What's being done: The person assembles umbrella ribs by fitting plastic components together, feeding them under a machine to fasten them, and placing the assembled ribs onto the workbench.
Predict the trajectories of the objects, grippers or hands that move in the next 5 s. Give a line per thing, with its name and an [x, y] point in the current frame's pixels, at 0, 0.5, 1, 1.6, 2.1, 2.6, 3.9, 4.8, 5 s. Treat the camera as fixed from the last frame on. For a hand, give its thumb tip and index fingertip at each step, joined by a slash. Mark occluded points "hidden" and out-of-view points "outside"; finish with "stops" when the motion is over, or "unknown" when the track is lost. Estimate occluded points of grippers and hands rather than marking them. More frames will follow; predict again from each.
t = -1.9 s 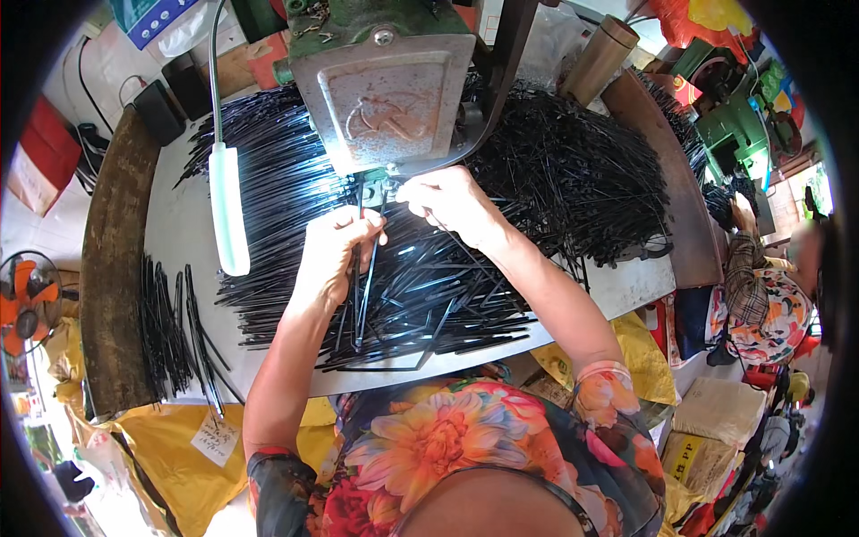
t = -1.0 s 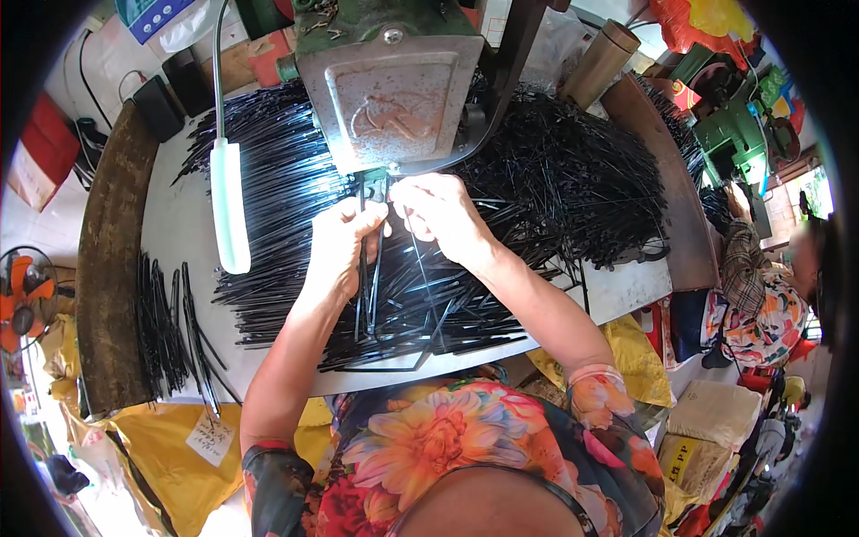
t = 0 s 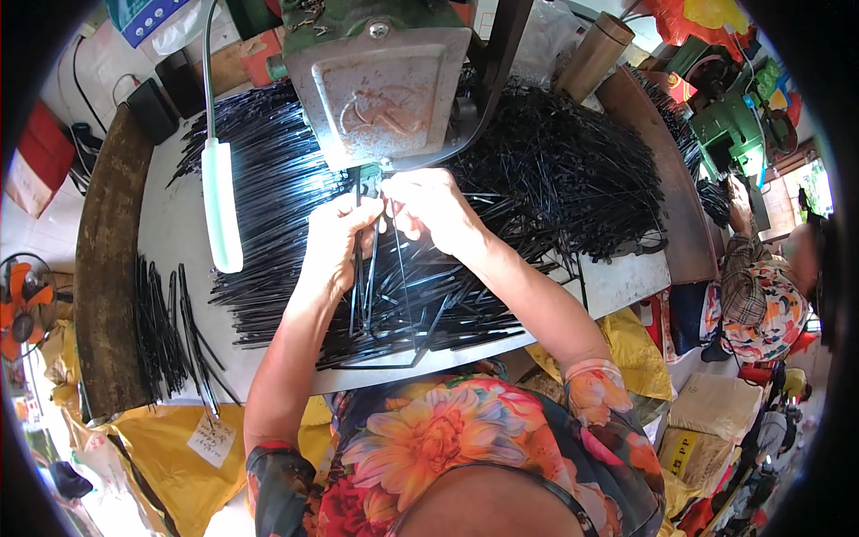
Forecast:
black folding umbrella rib: [362, 277] [361, 278] [367, 276] [333, 278] hidden hidden hidden hidden hidden
thin black rod: [403, 268] [402, 273] [400, 272] [361, 268] hidden hidden hidden hidden hidden
short black rib strut: hidden hidden hidden hidden hidden hidden [352, 213] [364, 231] [350, 225]
thin black rib link: hidden hidden hidden hidden hidden hidden [553, 188] [412, 193] [409, 193]
left hand: [377, 203]/[378, 208] [377, 201]/[380, 208] [375, 203]/[379, 207] [352, 208]/[357, 209] [257, 257]/[250, 250] [358, 253]/[358, 243] [344, 228]/[348, 215] [386, 224]/[389, 238] [369, 229]/[367, 229]
right hand: [391, 185]/[389, 204] [391, 185]/[390, 204] [390, 183]/[388, 201] [504, 172]/[502, 175] [496, 174]/[488, 167] [492, 182]/[491, 180] [565, 194]/[570, 193] [418, 186]/[413, 193] [413, 192]/[408, 202]

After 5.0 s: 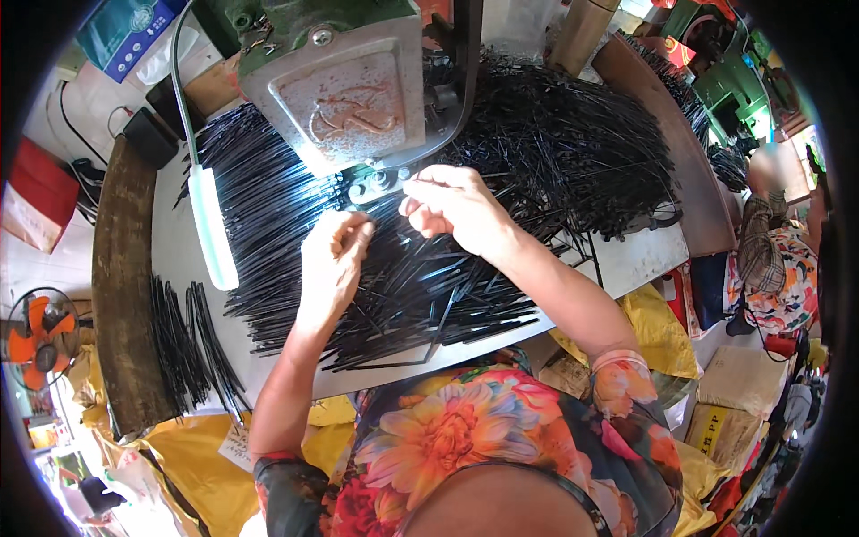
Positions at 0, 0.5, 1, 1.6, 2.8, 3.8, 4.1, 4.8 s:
short black rib strut: [352, 226] [340, 212] [362, 196] [361, 193] [440, 198] hidden hidden [467, 150]
thin black rib link: [407, 188] [394, 192] [396, 180] [391, 177] [427, 176] hidden hidden [413, 167]
black folding umbrella rib: hidden hidden hidden hidden [289, 286] hidden hidden [352, 210]
left hand: [371, 228]/[369, 228] [352, 234]/[358, 220] [355, 205]/[355, 194] [355, 206]/[356, 193] [295, 294]/[290, 285] [375, 198]/[367, 199] [378, 200]/[372, 200] [353, 220]/[352, 201]
right hand: [410, 187]/[407, 197] [400, 190]/[408, 204] [402, 183]/[412, 200] [394, 179]/[399, 191] [433, 172]/[424, 183] [459, 147]/[452, 147] [456, 150]/[448, 144] [432, 160]/[424, 158]

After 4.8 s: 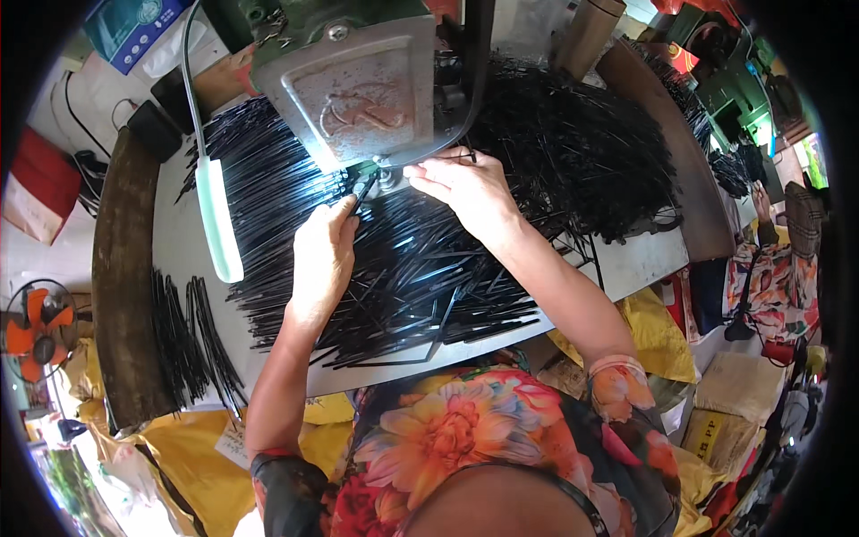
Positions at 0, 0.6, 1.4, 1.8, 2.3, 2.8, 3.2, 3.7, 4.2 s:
black folding umbrella rib: [352, 211] [349, 215] [349, 213] [342, 209] [378, 250] [384, 246] [395, 177] stops
left hand: [352, 221]/[351, 202] [347, 225]/[347, 206] [346, 227]/[347, 204] [334, 226]/[338, 198] [378, 263]/[377, 274] [388, 256]/[388, 270] [388, 234]/[391, 234] [346, 179]/[361, 186] [345, 179]/[358, 184]
right hand: [432, 163]/[424, 161] [420, 168]/[409, 161] [417, 164]/[412, 161] [437, 153]/[430, 160] [377, 226]/[387, 236] [405, 195]/[403, 204] [437, 153]/[419, 156] stops

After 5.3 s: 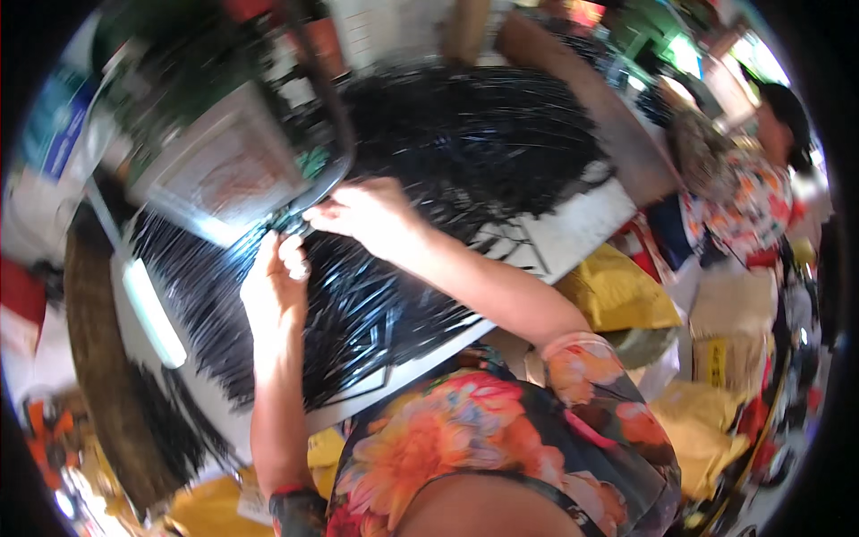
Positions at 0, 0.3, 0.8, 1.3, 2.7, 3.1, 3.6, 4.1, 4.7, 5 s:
black folding umbrella rib: [302, 222] [334, 214] [314, 310] [310, 331] [309, 324] [313, 318] [316, 315] [305, 320] [209, 409] hidden
thin black rod: hidden hidden [494, 183] [412, 179] [394, 266] [365, 295] [348, 299] [323, 291] hidden hidden
left hand: [268, 236]/[282, 233] [266, 242]/[274, 242] [272, 248]/[278, 250] [298, 259]/[302, 263] [301, 258]/[301, 259] [303, 256]/[306, 266] [303, 249]/[305, 258] [295, 251]/[296, 264] [189, 350]/[183, 354] [277, 307]/[272, 303]
right hand: [341, 181]/[329, 194] [423, 165]/[417, 165] [505, 185]/[497, 178] [406, 182]/[398, 172] [315, 224]/[316, 237] [310, 233]/[310, 245] [304, 229]/[313, 246] [336, 220]/[343, 230] [387, 182]/[391, 177] [368, 169]/[373, 170]

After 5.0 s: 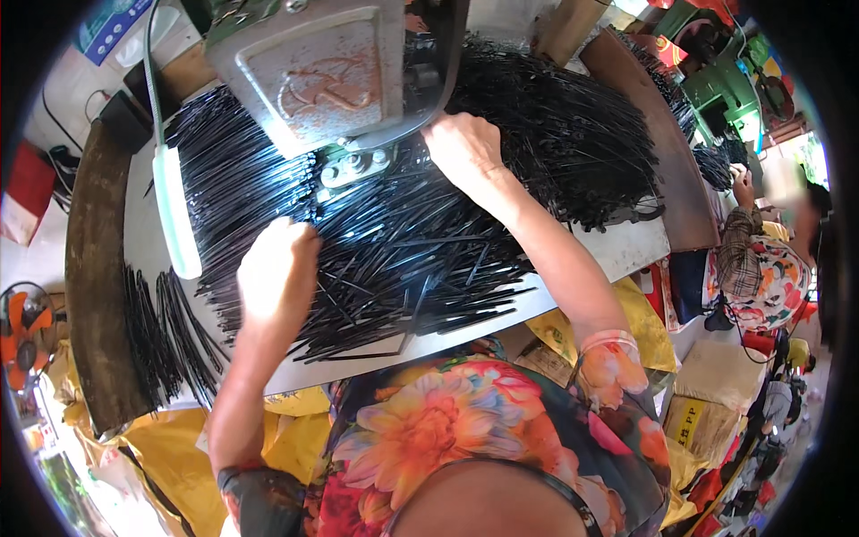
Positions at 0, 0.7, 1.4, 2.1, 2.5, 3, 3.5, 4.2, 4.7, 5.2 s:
short black rib strut: hidden [343, 205] [322, 186] [328, 179] [330, 174] [329, 174] [389, 198] [424, 144] stops
thin black rib link: hidden [445, 148] [367, 167] [362, 165] [363, 161] [362, 159] [372, 168] [385, 165] [376, 154] [371, 153]
black folding umbrella rib: hidden hidden hidden hidden hidden hidden hidden [297, 200] [323, 191] [320, 190]
left hand: [305, 244]/[300, 239] [347, 217]/[345, 208] [324, 201]/[325, 185] [334, 186]/[327, 177] [334, 183]/[328, 173] [335, 184]/[328, 172] [387, 246]/[383, 241] [303, 210]/[303, 197] [329, 194]/[325, 176] [328, 191]/[324, 174]
right hand: [433, 130]/[437, 132] [457, 116]/[452, 127] [371, 176]/[373, 186] [370, 167]/[368, 180] [371, 166]/[366, 177] [367, 161]/[365, 175] [376, 167]/[366, 175] [404, 155]/[398, 162] [400, 151]/[387, 147] [397, 147]/[385, 145]

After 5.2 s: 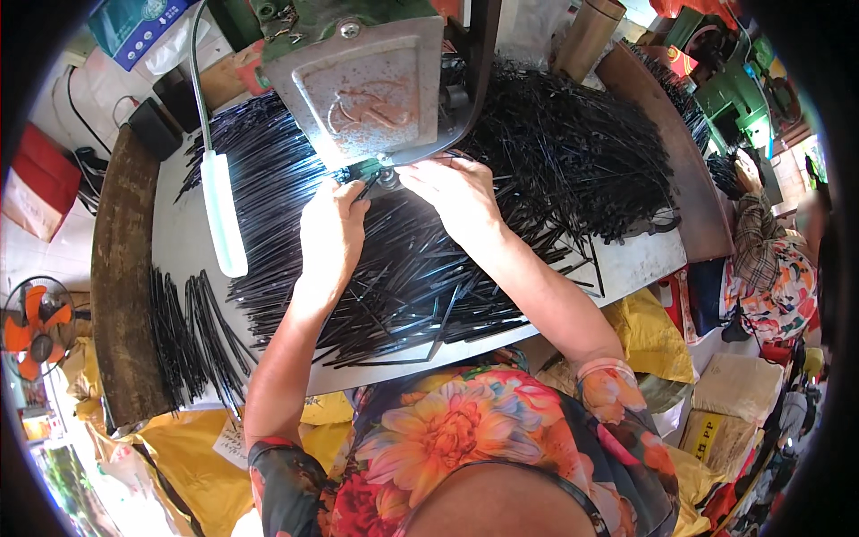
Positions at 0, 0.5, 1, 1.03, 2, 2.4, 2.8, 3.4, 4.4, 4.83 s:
black folding umbrella rib: [356, 201] [347, 198] [355, 238] [362, 239] [391, 175] [389, 173] [388, 175] [406, 184] [359, 284] [358, 292]
left hand: [363, 203]/[359, 186] [359, 201]/[358, 184] [356, 253]/[355, 260] [362, 255]/[361, 262] [375, 197]/[388, 203] [350, 172]/[364, 178] [352, 175]/[365, 179] [343, 175]/[355, 176] [364, 217]/[367, 219] [357, 223]/[361, 225]
right hand: [431, 163]/[419, 161] [434, 164]/[414, 161] [419, 204]/[422, 216] [411, 214]/[416, 226] [436, 152]/[417, 153] [435, 154]/[417, 161] [433, 154]/[419, 164] [495, 179]/[485, 182] [548, 169]/[547, 168] [510, 161]/[503, 150]

